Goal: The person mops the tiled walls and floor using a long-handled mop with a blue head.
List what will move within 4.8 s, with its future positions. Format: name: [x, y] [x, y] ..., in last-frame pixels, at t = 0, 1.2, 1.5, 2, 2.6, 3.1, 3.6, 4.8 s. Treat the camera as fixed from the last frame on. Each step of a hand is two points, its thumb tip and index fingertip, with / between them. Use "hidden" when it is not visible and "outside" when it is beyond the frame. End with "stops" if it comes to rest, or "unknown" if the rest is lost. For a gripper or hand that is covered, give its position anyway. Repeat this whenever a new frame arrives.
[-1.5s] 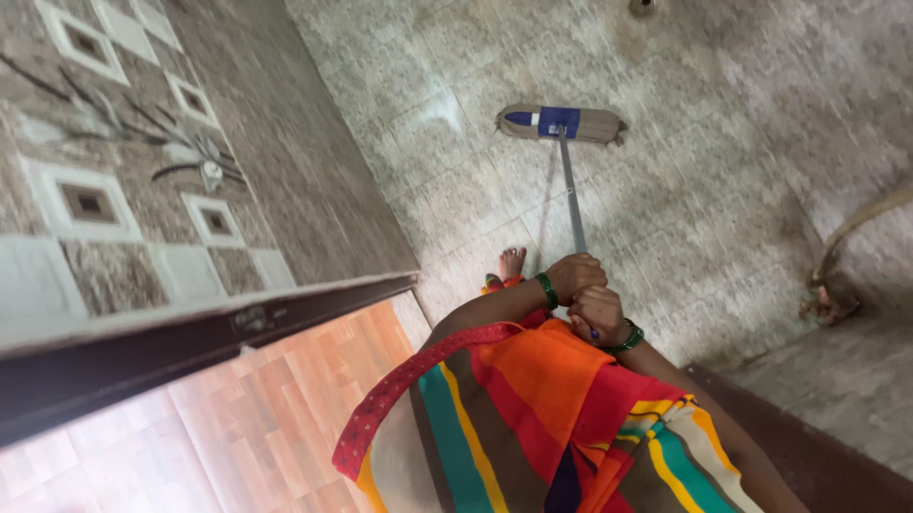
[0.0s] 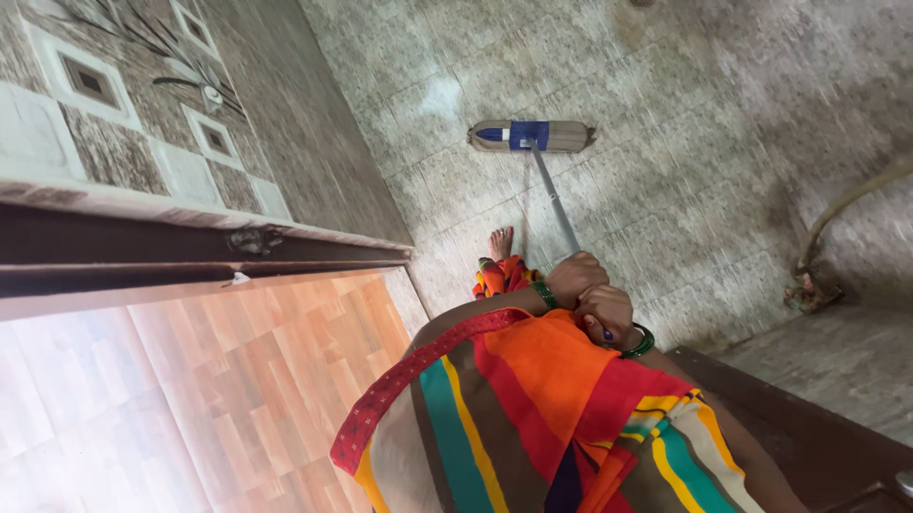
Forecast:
long-handled flat mop with blue head: [531, 138] [541, 96] [488, 155] [507, 146] [517, 67] [461, 128] [451, 161] [453, 139]
left hand: [598, 294]/[602, 286] [582, 277]/[592, 268] [601, 293]/[601, 285] [598, 296]/[599, 282] [549, 222]/[565, 211] [574, 266]/[572, 259] [577, 267]/[579, 259] [560, 250]/[559, 246]
right hand: [581, 308]/[578, 313] [563, 298]/[567, 296] [597, 313]/[596, 315] [585, 305]/[580, 308] [535, 233]/[533, 230] [559, 292]/[560, 290] [565, 288]/[565, 290] [543, 276]/[545, 276]

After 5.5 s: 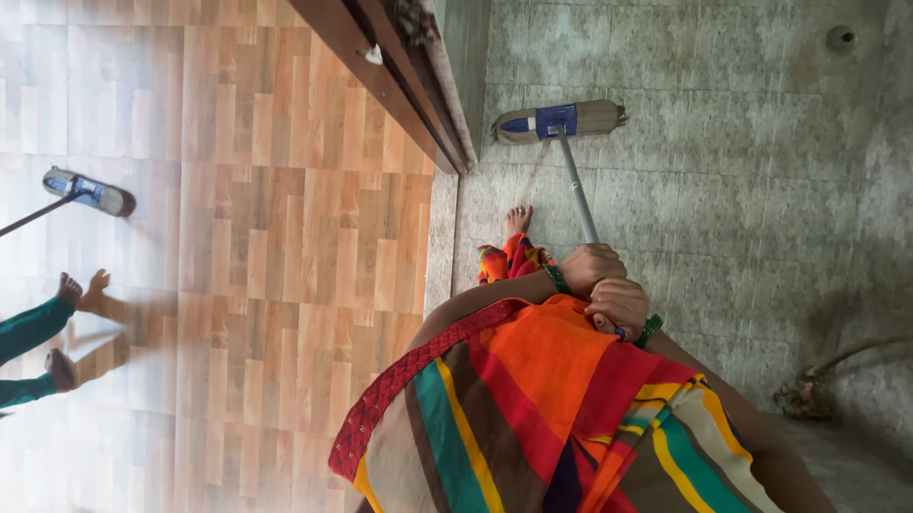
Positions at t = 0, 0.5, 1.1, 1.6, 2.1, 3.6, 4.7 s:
long-handled flat mop with blue head: [558, 124] [595, 61] [603, 103] [640, 160] [754, 109] [774, 173] [730, 299]
left hand: [614, 291]/[614, 282] [601, 255]/[607, 250] [645, 270]/[631, 264] [608, 318]/[606, 313] [648, 276]/[650, 274] [647, 340]/[662, 333] [613, 406]/[622, 400]
right hand: [595, 314]/[592, 309] [576, 283]/[577, 284] [603, 303]/[605, 305] [587, 337]/[585, 338] [620, 273]/[617, 283] [659, 356]/[648, 354] [605, 429]/[602, 432]

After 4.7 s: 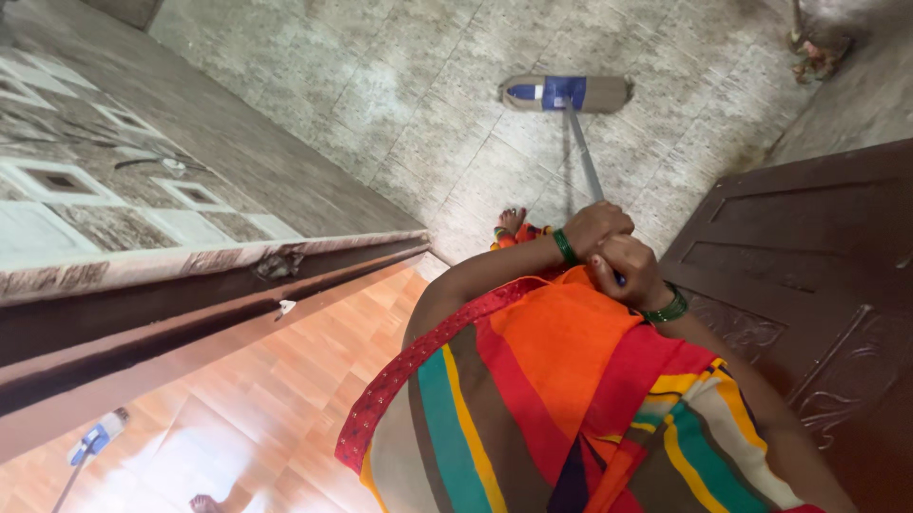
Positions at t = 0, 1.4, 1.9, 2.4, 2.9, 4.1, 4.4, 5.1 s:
long-handled flat mop with blue head: [565, 97] [614, 33] [603, 78] outside outside [709, 36] [720, 12] [666, 136]
left hand: [622, 245]/[624, 235] [622, 198]/[621, 193] [610, 241]/[610, 236] [628, 145]/[632, 138] [637, 163]/[634, 158] [654, 200]/[656, 192] [674, 169]/[677, 165] [626, 289]/[633, 282]
right hand: [596, 256]/[598, 261] [592, 205]/[595, 212] [577, 245]/[580, 253] [600, 146]/[607, 153] [597, 173]/[606, 181] [634, 183]/[637, 195] [657, 156]/[655, 165] [615, 291]/[616, 296]

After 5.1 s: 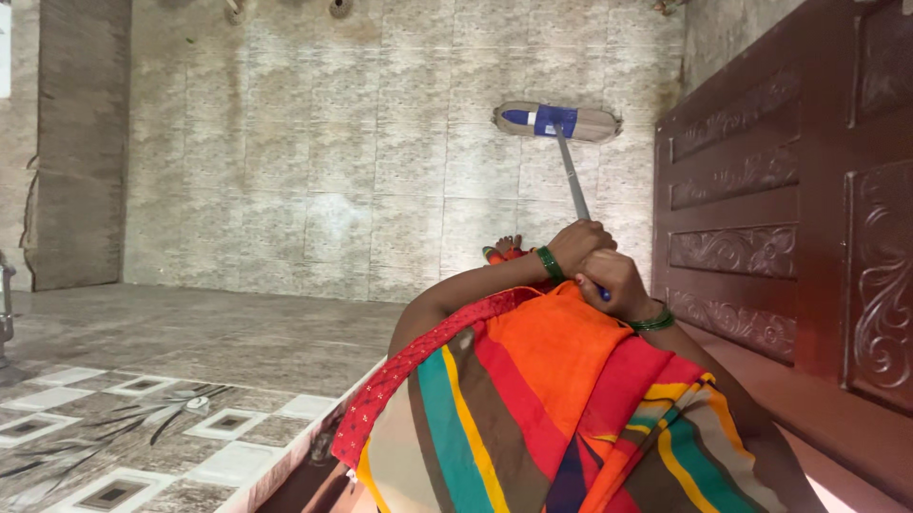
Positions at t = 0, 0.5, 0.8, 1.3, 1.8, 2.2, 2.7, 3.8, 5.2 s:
long-handled flat mop with blue head: [556, 125] [561, 74] [566, 22] [561, 35] [525, 105] [524, 78] outside [490, 98] [475, 100]
left hand: [604, 265]/[607, 255] [594, 235]/[599, 224] [600, 169]/[598, 163] [575, 210]/[582, 197] [599, 265]/[603, 247] [597, 232]/[595, 218] [568, 134]/[569, 126] [597, 246]/[592, 235] [611, 222]/[603, 212]
right hand: [581, 274]/[585, 278] [577, 229]/[577, 235] [580, 148]/[581, 157] [556, 210]/[563, 214] [579, 273]/[580, 275] [579, 223]/[580, 230] [546, 131]/[546, 135] [572, 227]/[569, 226] [592, 199]/[590, 207]

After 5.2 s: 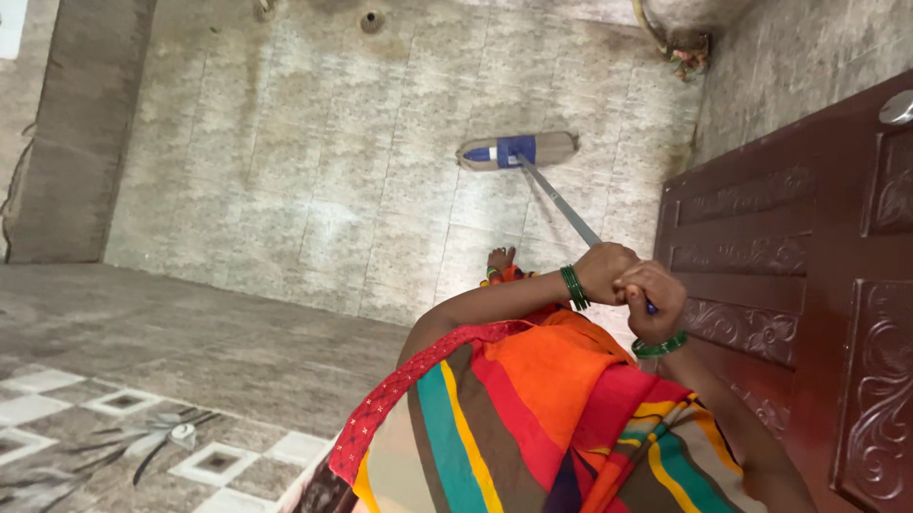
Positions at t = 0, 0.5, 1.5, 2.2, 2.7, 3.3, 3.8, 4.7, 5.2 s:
long-handled flat mop with blue head: [518, 154] [536, 152] [546, 101] [538, 102] [524, 28] [535, 131] [536, 127] [538, 57] [553, 158]
left hand: [632, 291]/[625, 279] [622, 295]/[618, 280] [597, 258]/[601, 238] [580, 238]/[582, 252] [580, 132]/[578, 151] [625, 271]/[628, 285] [619, 262]/[617, 274] [611, 227]/[598, 243] [641, 307]/[632, 318]
right hand: [628, 281]/[623, 285] [599, 303]/[603, 301] [570, 255]/[587, 269] [562, 274]/[561, 276] [556, 169]/[558, 165] [616, 290]/[621, 292] [611, 275]/[610, 276] [587, 242]/[588, 239] [634, 317]/[625, 326]

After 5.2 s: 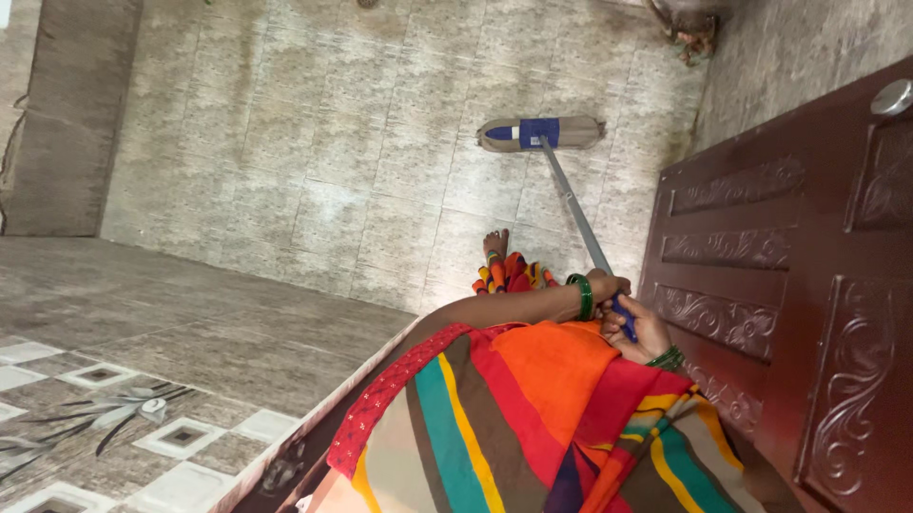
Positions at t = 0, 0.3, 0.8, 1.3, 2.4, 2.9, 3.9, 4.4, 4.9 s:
long-handled flat mop with blue head: [541, 135] [544, 90] [539, 6] [550, 77] [539, 10] [547, 13] [477, 61] [457, 4] [449, 100]
left hand: [629, 286]/[620, 297] [614, 241]/[604, 252] [587, 137]/[581, 149] [606, 236]/[604, 252] [601, 144]/[601, 160] [598, 166]/[601, 178] [584, 168]/[591, 178] [537, 112]/[543, 125] [570, 193]/[579, 202]
right hand: [621, 296]/[612, 305] [604, 251]/[598, 252] [565, 151]/[564, 155] [588, 251]/[589, 253] [579, 160]/[577, 165] [583, 185]/[586, 190] [574, 183]/[575, 189] [526, 135]/[527, 139] [565, 212]/[564, 215]

